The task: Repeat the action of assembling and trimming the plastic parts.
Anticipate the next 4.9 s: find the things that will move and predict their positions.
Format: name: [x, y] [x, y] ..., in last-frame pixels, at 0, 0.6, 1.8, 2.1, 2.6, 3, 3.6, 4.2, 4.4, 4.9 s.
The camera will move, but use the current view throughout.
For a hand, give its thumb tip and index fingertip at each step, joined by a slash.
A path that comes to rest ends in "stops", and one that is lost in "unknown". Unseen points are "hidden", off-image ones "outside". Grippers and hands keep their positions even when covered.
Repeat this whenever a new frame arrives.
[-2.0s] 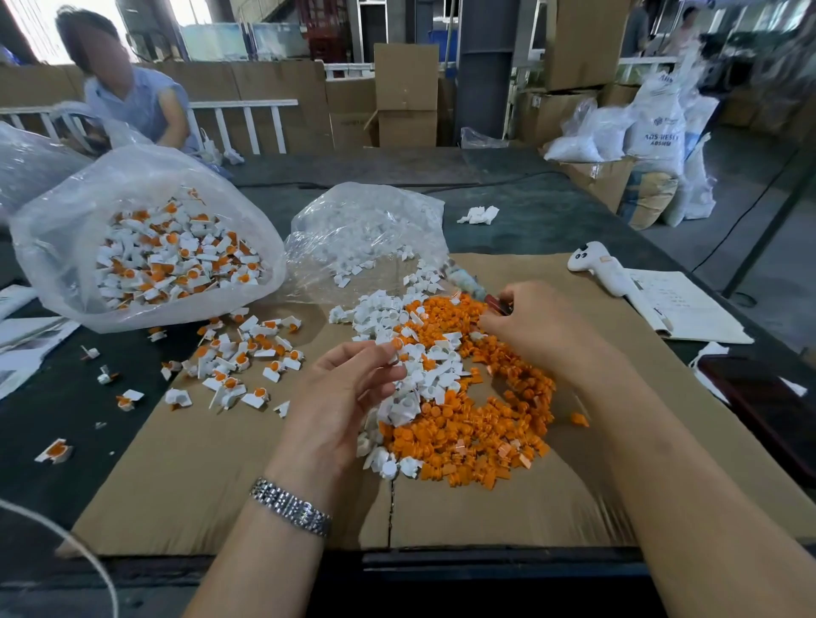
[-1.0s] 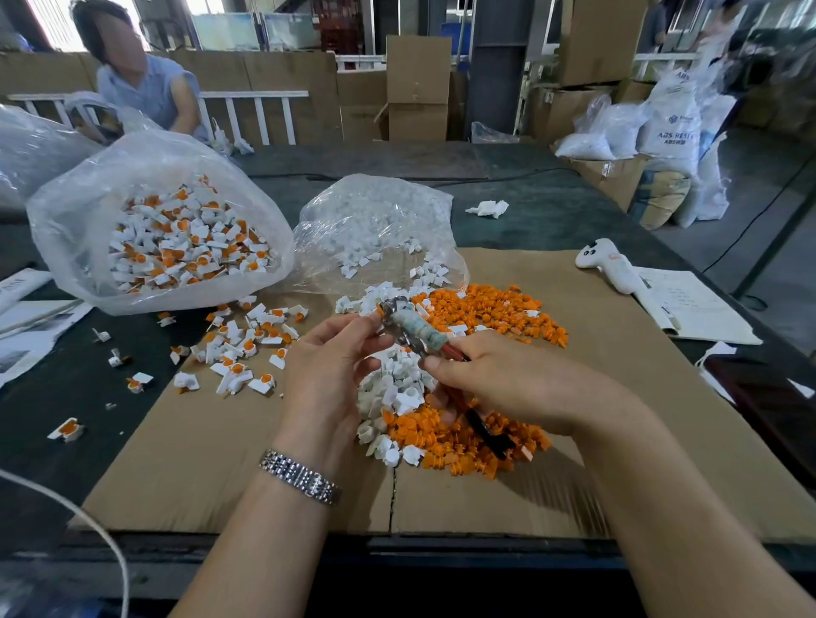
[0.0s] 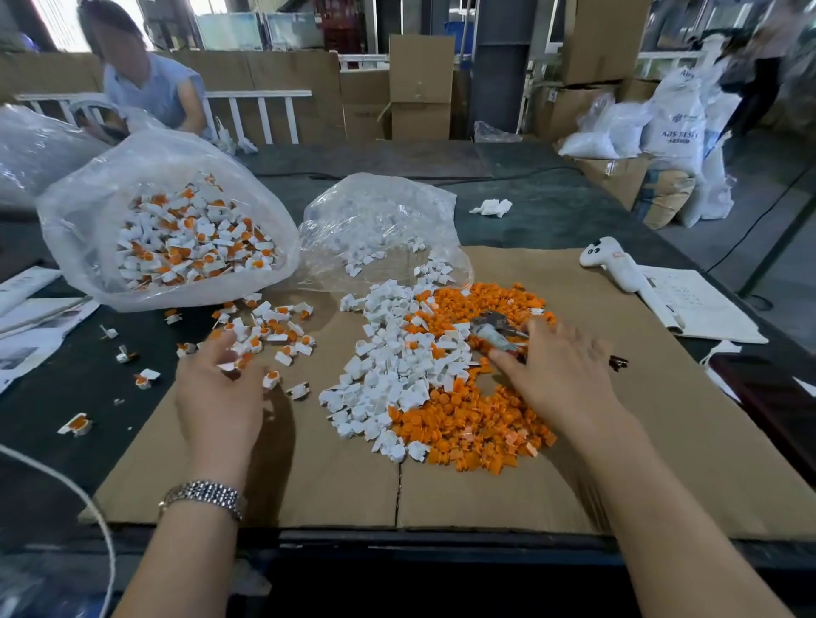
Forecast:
pliers with taped handle: [516, 344] [506, 343] [537, 354] [537, 354] [537, 354] [537, 354] [537, 354] [537, 354] [537, 354] [494, 340]
white plastic clip: hidden hidden [379, 344] [395, 343] [394, 349] [394, 351] [393, 352] [397, 358] [400, 356] [388, 349]
orange plastic insert: hidden hidden hidden [436, 333] [416, 333] [403, 346] [404, 350] [405, 353] [407, 352] [396, 353]
left hand: [256, 358]/[237, 334] [333, 377]/[339, 368] [371, 351]/[381, 336] [397, 356]/[400, 337] [395, 358]/[400, 338] [395, 360]/[401, 339] [400, 358]/[399, 348] [399, 355]/[402, 352] [401, 354]/[402, 351] [395, 357]/[389, 352]
right hand: [492, 348]/[528, 337] [483, 346]/[507, 325] [468, 339]/[456, 330] [443, 323]/[448, 318] [417, 329]/[422, 323] [408, 338]/[408, 338] [403, 357]/[403, 342] [404, 358]/[409, 344] [405, 359]/[409, 344] [461, 347]/[485, 322]

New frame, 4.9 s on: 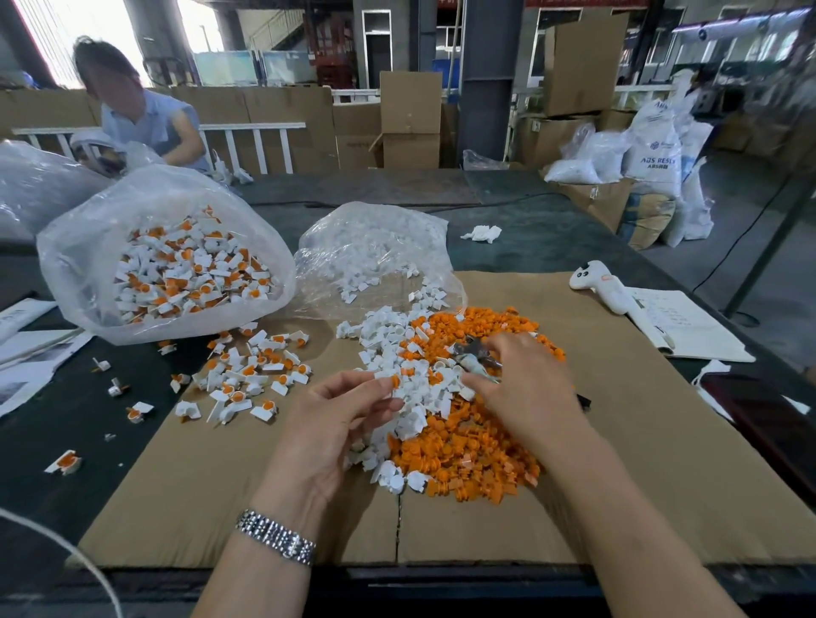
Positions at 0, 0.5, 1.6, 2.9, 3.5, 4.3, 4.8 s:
pliers with taped handle: [490, 366] [496, 349] [438, 378] [492, 365] [556, 382] stops
white plastic clip: [385, 377] [373, 365] [378, 362] hidden hidden hidden hidden
orange plastic insert: [394, 381] [384, 366] [388, 360] hidden hidden hidden hidden
left hand: [393, 386]/[386, 380] [383, 373]/[379, 372] [387, 369]/[380, 370] [294, 384]/[299, 371] [335, 377]/[338, 365] [379, 381]/[385, 366] [388, 386]/[398, 374]
right hand: [457, 373]/[480, 347] [491, 364]/[513, 356] [410, 386]/[448, 411] [480, 368]/[498, 347] [464, 410]/[472, 402] [438, 358]/[446, 350] [406, 373]/[400, 362]

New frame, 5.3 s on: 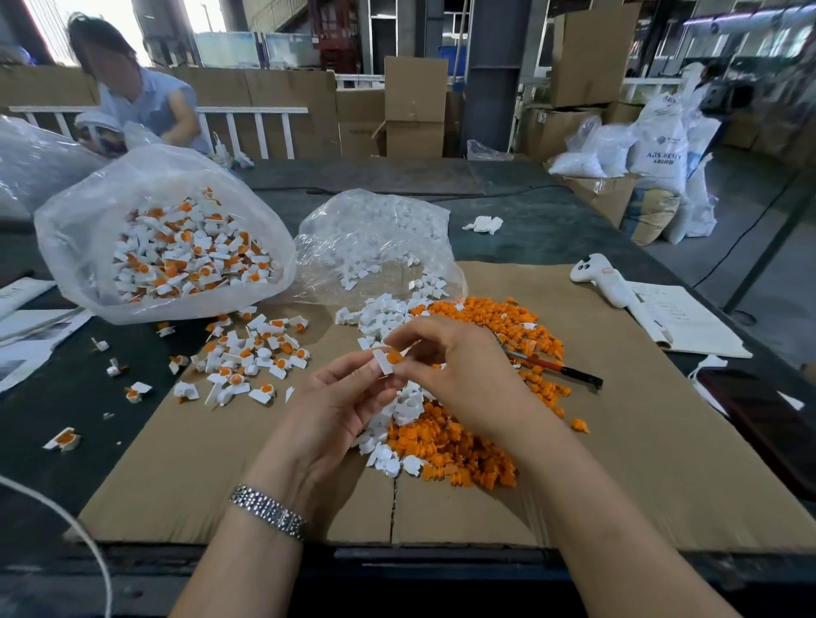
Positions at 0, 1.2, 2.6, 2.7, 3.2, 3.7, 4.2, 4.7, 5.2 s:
pliers with taped handle: [535, 362] [535, 362] [442, 340] [441, 343] [434, 353] [509, 343] [496, 348] [532, 364] [532, 364]
white plastic clip: [383, 361] [387, 364] [383, 328] [384, 330] [388, 351] hidden hidden hidden hidden
orange plastic insert: [394, 357] [396, 365] [390, 328] [390, 330] [390, 344] hidden hidden hidden hidden
white plastic clip: hidden hidden hidden hidden hidden hidden hidden [338, 360] [382, 361]
left hand: [382, 367]/[396, 356] [394, 379]/[394, 371] [387, 335]/[384, 331] [387, 337]/[385, 334] [386, 349]/[386, 348] [248, 344]/[238, 326] [292, 369]/[303, 359] [333, 358]/[342, 355] [379, 370]/[390, 356]
right hand: [399, 362]/[388, 344] [399, 367]/[387, 351] [426, 356]/[454, 380] [422, 357]/[451, 382] [402, 365]/[444, 388] [493, 355]/[527, 337] [476, 360]/[512, 343] [464, 396]/[472, 385] [436, 347]/[426, 345]

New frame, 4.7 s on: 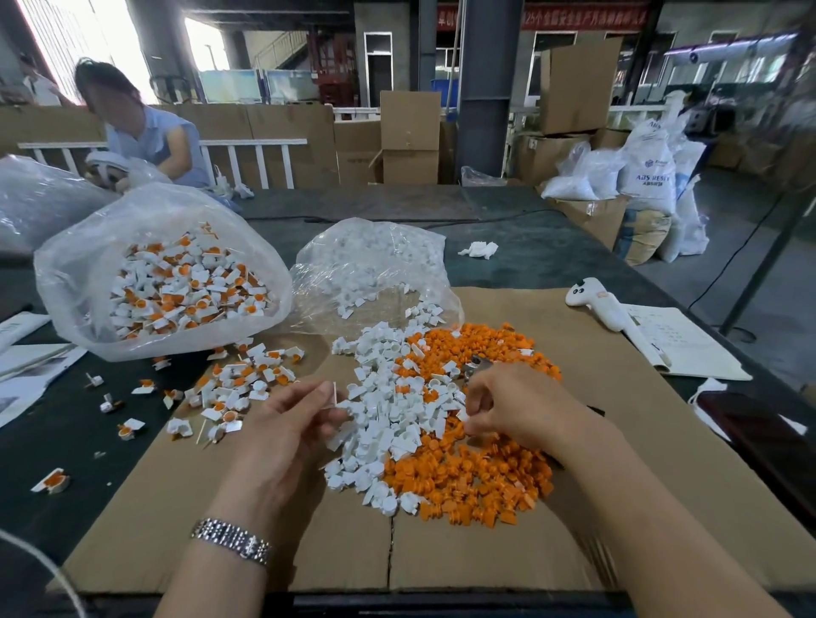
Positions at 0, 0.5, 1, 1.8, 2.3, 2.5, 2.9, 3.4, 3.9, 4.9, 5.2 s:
pliers with taped handle: [479, 367] [479, 367] [479, 367] [479, 367] [479, 367] [479, 367] [479, 367] [496, 388] [501, 358] [416, 395] [417, 388]
white plastic clip: [333, 394] [377, 394] [385, 399] [386, 402] [382, 405] [385, 400] [383, 402] [374, 398] [371, 381] [365, 380] [368, 373]
orange plastic insert: hidden hidden [394, 392] [396, 400] [390, 403] [392, 403] [395, 404] [385, 400] [382, 382] [376, 379] [378, 373]
left hand: [328, 392]/[338, 388] [375, 404]/[385, 388] [384, 407]/[393, 389] [382, 413]/[381, 401] [385, 404]/[385, 406] [385, 402]/[387, 402] [394, 406]/[387, 400] [383, 410]/[377, 401] [379, 388]/[371, 381] [375, 387]/[373, 384] [374, 377]/[372, 373]
right hand: [462, 427]/[469, 416] [431, 379]/[422, 376] [400, 382]/[390, 380] [388, 407]/[387, 386] [391, 411]/[388, 396] [391, 411]/[383, 381] [395, 407]/[385, 387] [487, 410]/[518, 386] [500, 375]/[512, 376] [383, 407]/[419, 431] [386, 398]/[423, 431]

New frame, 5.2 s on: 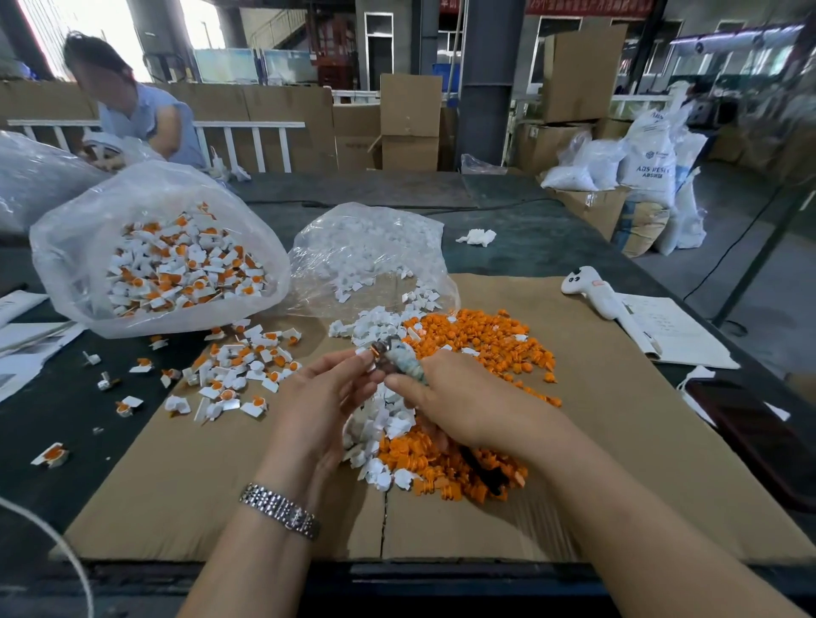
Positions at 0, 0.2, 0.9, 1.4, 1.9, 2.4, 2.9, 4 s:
pliers with taped handle: [413, 366] [418, 365] [471, 351] [490, 359] [510, 372] stops
white plastic clip: hidden hidden hidden hidden hidden [335, 386] [370, 380] [362, 374]
left hand: [371, 358]/[369, 354] [372, 352]/[368, 351] [358, 362]/[359, 363] [288, 371]/[285, 359] [338, 419]/[342, 408] [325, 389]/[341, 379] [367, 391]/[377, 370] [364, 389]/[367, 373]
right hand: [382, 377]/[418, 409] [389, 370]/[423, 413] [459, 355]/[489, 367] [476, 365]/[512, 347] [462, 408]/[463, 397] [443, 380]/[443, 377] [382, 358]/[377, 360] [371, 374]/[367, 360]

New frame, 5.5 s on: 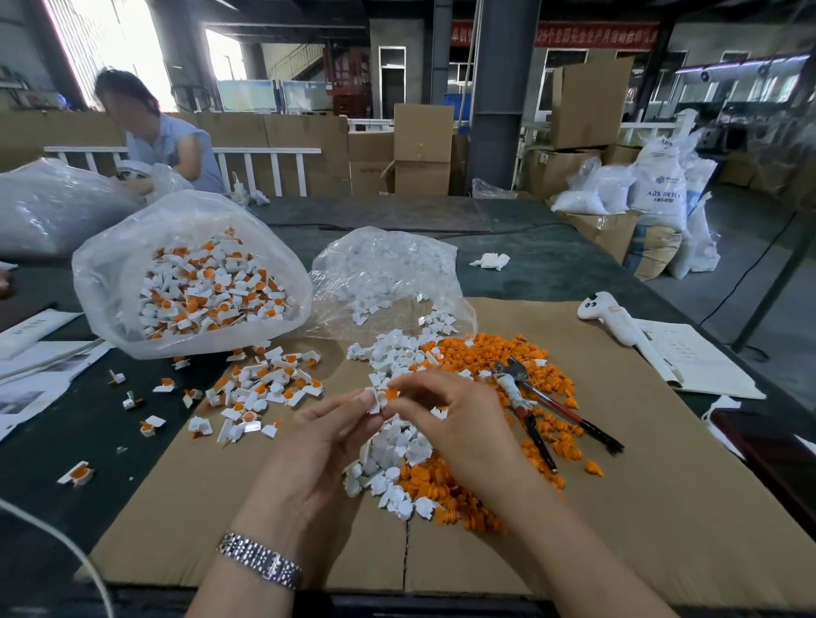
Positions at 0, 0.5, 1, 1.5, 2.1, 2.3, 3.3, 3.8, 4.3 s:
pliers with taped handle: [535, 401] [535, 401] [535, 401] [535, 401] [535, 401] [535, 401] [527, 357] [451, 403] [446, 410]
white plastic clip: [376, 399] [388, 397] [384, 401] [384, 407] [382, 403] [381, 403] [370, 390] [372, 376] [380, 380]
orange plastic insert: [391, 395] [399, 389] [393, 394] [392, 403] [392, 403] [391, 405] [380, 387] [382, 374] [388, 378]
left hand: [374, 402]/[382, 397] [393, 405]/[388, 388] [383, 398]/[387, 395] [379, 400]/[389, 400] [384, 411]/[381, 406] [384, 414]/[378, 409] [379, 396]/[377, 395] [382, 381]/[380, 379] [387, 385]/[384, 384]
right hand: [392, 400]/[388, 383] [402, 394]/[399, 376] [394, 393]/[390, 375] [393, 405]/[388, 389] [395, 408]/[385, 389] [397, 408]/[387, 389] [515, 363]/[524, 377] [423, 409]/[455, 443] [419, 413]/[451, 442]

